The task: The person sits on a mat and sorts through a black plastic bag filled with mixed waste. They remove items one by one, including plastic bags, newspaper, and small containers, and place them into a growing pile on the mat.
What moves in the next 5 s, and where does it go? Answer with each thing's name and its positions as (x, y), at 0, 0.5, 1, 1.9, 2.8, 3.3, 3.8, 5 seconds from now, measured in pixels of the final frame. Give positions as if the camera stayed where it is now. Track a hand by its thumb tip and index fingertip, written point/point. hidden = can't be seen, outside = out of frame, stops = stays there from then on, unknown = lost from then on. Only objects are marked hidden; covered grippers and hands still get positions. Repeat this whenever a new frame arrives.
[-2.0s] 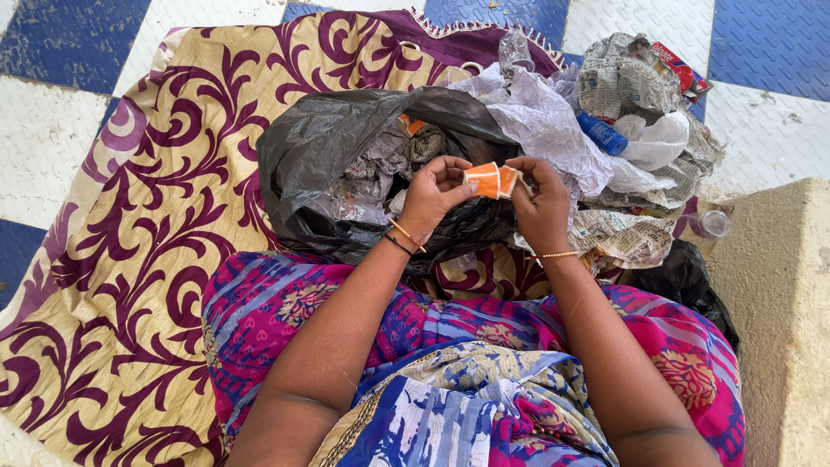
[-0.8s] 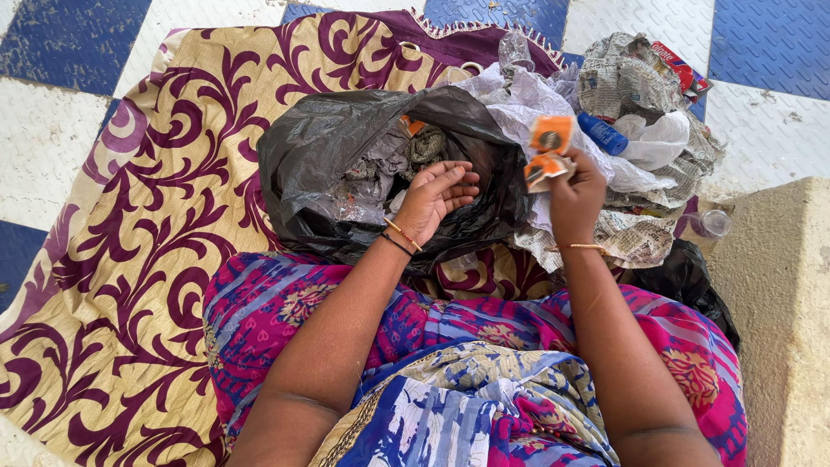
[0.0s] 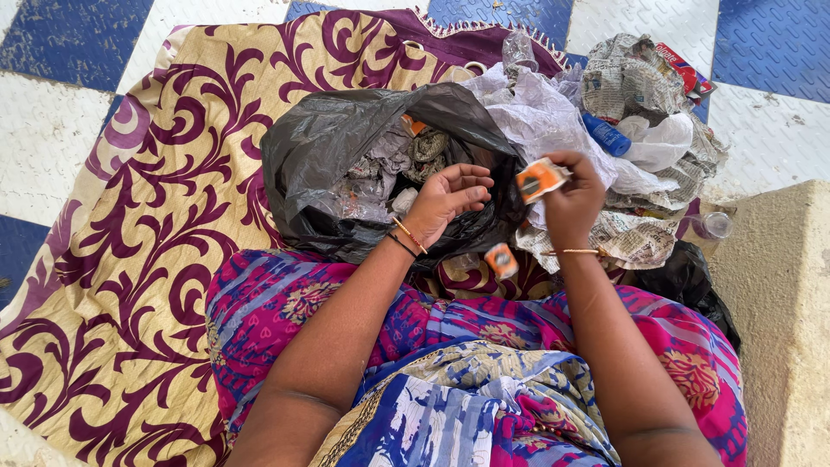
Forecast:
crushed orange paper cup: (539, 179) (504, 199) (485, 195) (561, 168) (608, 105) stops
clear plastic cup: hidden hidden hidden hidden (460, 167) (482, 180) (483, 178) (490, 187)
left hand: (481, 190)/(487, 174) (507, 227)/(501, 179) (475, 194)/(480, 175) (432, 178)/(438, 165) (443, 161)/(439, 164) (476, 186)/(469, 180) (471, 177)/(493, 188) (496, 223)/(504, 202)
right hand: (539, 165)/(549, 158) (500, 198)/(507, 181) (498, 194)/(496, 184) (566, 161)/(564, 153) (551, 163)/(552, 152) (498, 190)/(502, 161) (515, 174)/(508, 160) (525, 174)/(511, 159)

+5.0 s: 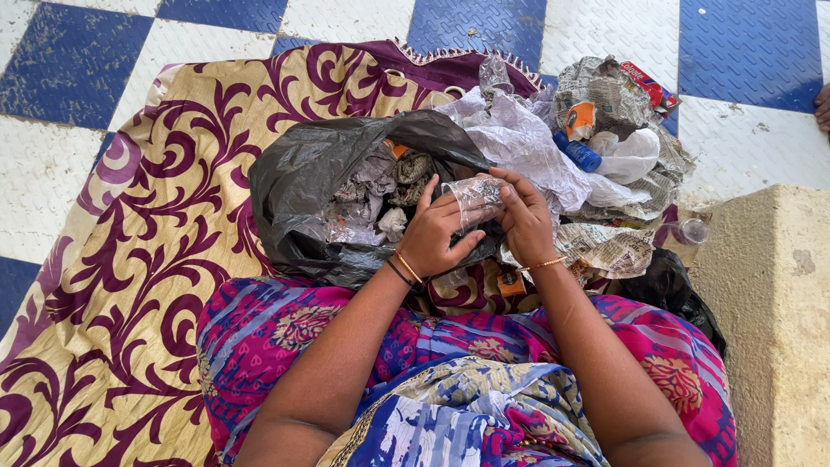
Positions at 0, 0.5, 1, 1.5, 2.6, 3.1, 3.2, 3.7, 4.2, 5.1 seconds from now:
clear plastic cup: (473, 200) (470, 202) (465, 196) (460, 191) (465, 198) (465, 193) (465, 192) (462, 200) (470, 200) (453, 201)
left hand: (480, 234)/(488, 214) (461, 207)/(483, 198) (468, 220)/(482, 198) (441, 188)/(473, 189) (478, 232)/(492, 200) (484, 226)/(483, 192) (484, 230)/(485, 191) (487, 239)/(486, 194) (485, 236)/(485, 202) (449, 200)/(470, 199)
right hand: (507, 187)/(493, 172) (500, 192)/(485, 171) (502, 189)/(490, 169) (490, 201)/(486, 173) (519, 208)/(498, 160) (496, 194)/(488, 167) (495, 193)/(486, 167) (495, 202)/(482, 169) (494, 196)/(493, 169) (474, 219)/(474, 177)

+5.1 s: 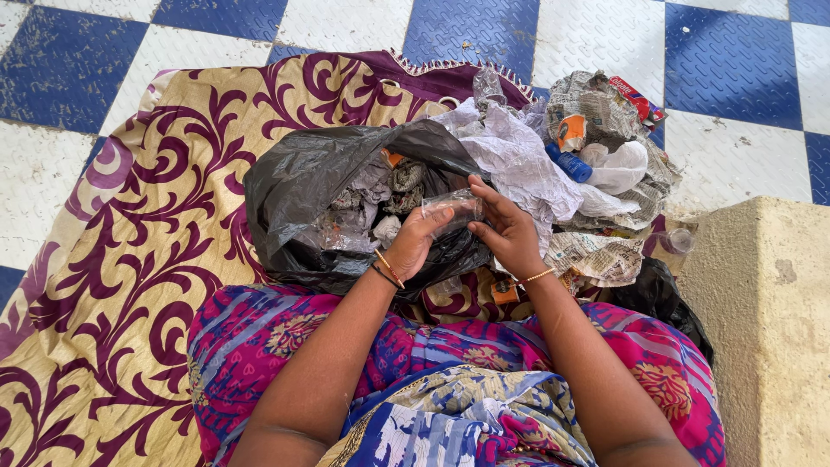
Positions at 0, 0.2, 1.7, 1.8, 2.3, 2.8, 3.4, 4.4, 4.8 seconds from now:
clear plastic cup: (451, 210) (448, 209) (443, 197) (441, 196) (443, 196) (449, 202) (448, 207) (450, 211) (446, 217)
left hand: (448, 209)/(467, 208) (449, 208)/(466, 209) (448, 210)/(465, 204) (447, 210)/(465, 204) (449, 210)/(466, 205) (449, 211)/(469, 210) (459, 219)/(468, 209) (431, 199)/(453, 206) (431, 201)/(456, 209)
right hand: (471, 227)/(472, 186) (467, 233)/(471, 186) (475, 211)/(503, 164) (473, 211)/(503, 165) (469, 211)/(497, 165) (474, 209)/(475, 179) (475, 212)/(471, 185) (476, 208)/(471, 186) (470, 219)/(471, 191)

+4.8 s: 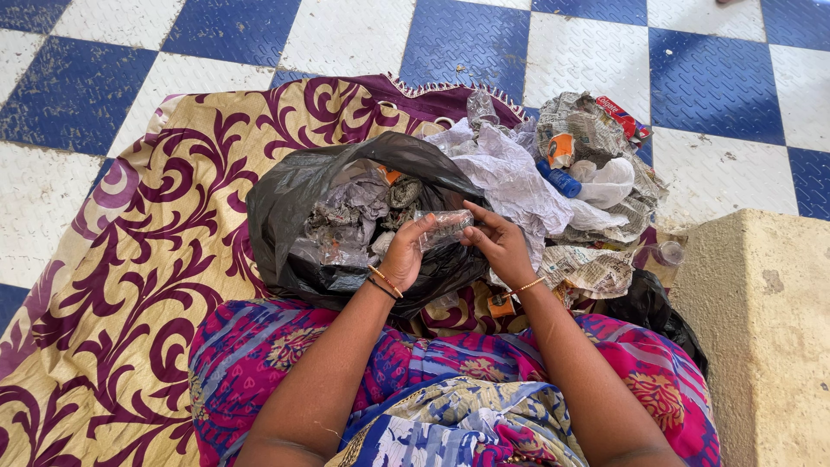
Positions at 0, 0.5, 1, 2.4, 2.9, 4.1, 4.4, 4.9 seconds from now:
clear plastic cup: (444, 228) (443, 228) (447, 229) (560, 166) stops
orange paper cup: (390, 175) (390, 175) (390, 175) (390, 175) (390, 175) (387, 182) (383, 187) (426, 238)
left hand: (429, 213)/(453, 220) (427, 210)/(455, 223) (449, 223)/(460, 224) (439, 264)/(428, 245) (407, 220)/(406, 220) (390, 191)/(386, 188) (392, 184)/(391, 187) (415, 243)/(411, 239)
right hand: (467, 230)/(467, 204) (464, 232)/(464, 204) (468, 234)/(466, 210) (553, 189)/(572, 172) (480, 231)/(474, 231) (455, 285)/(445, 257) (453, 282)/(444, 256) (445, 250)/(439, 219)

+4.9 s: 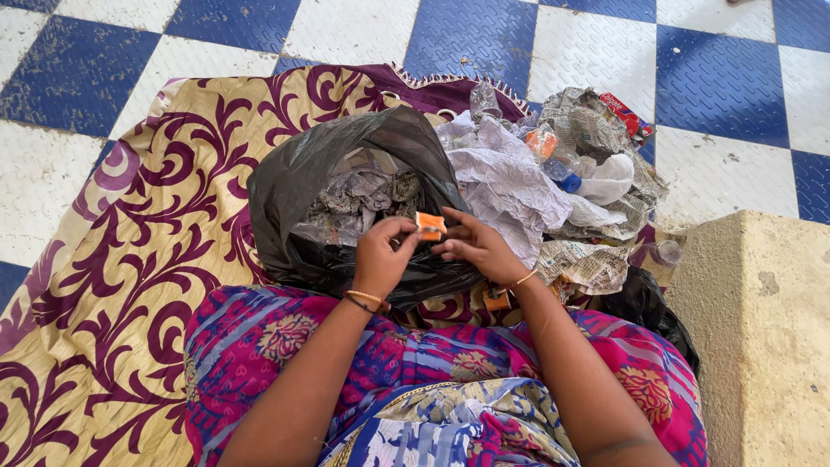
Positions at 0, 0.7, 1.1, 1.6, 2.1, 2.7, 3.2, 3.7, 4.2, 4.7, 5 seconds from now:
orange paper cup: (431, 227) (454, 224) (456, 222) (448, 226) (450, 233) (449, 240) (450, 247) (460, 239) (456, 240) (458, 233) (465, 236)
left hand: (418, 234)/(414, 229) (448, 233)/(452, 224) (451, 235)/(455, 230) (431, 216)/(446, 218) (435, 219)/(449, 224) (439, 218)/(452, 226) (446, 222)/(458, 233) (439, 220)/(455, 230) (437, 216)/(452, 230) (456, 234)/(459, 227) (462, 240)/(464, 234)
right hand: (448, 242)/(442, 211) (470, 218)/(451, 210) (471, 223)/(459, 204) (462, 244)/(452, 203) (462, 235)/(452, 208) (471, 233)/(452, 216) (472, 238)/(453, 223) (474, 221)/(464, 211) (471, 222)/(459, 211) (477, 216)/(466, 205) (483, 220)/(469, 205)

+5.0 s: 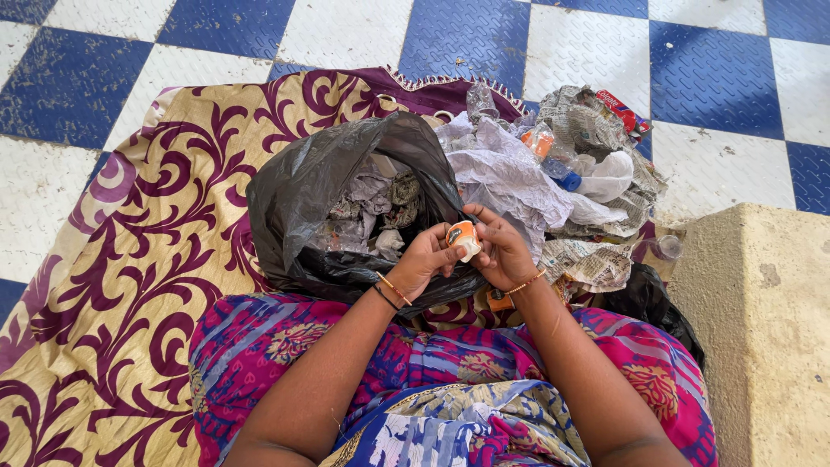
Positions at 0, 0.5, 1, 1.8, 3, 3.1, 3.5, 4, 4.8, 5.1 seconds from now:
orange paper cup: (463, 240) (467, 244) (459, 240) (446, 230) (551, 187) (537, 194) (530, 206) stops
crumpled newspaper wad: (403, 191) (403, 191) (403, 191) (403, 191) (403, 191) (403, 191) (403, 191) (404, 195) (457, 204) (454, 211)
left hand: (461, 244)/(463, 237) (472, 258)/(463, 242) (462, 249)/(456, 235) (447, 235)/(443, 227) (448, 255)/(433, 240) (449, 256)/(435, 243) (416, 223)/(408, 214) (407, 231)/(405, 212) (467, 249)/(467, 232) (462, 240)/(457, 229)
right hand: (481, 223)/(467, 208) (477, 224)/(468, 215) (475, 228)/(466, 211) (460, 233)/(459, 217) (543, 202)/(583, 185) (543, 204)/(585, 185) (477, 227)/(469, 224) (441, 266)/(432, 257) (474, 215)/(476, 195) (476, 219)/(471, 198)

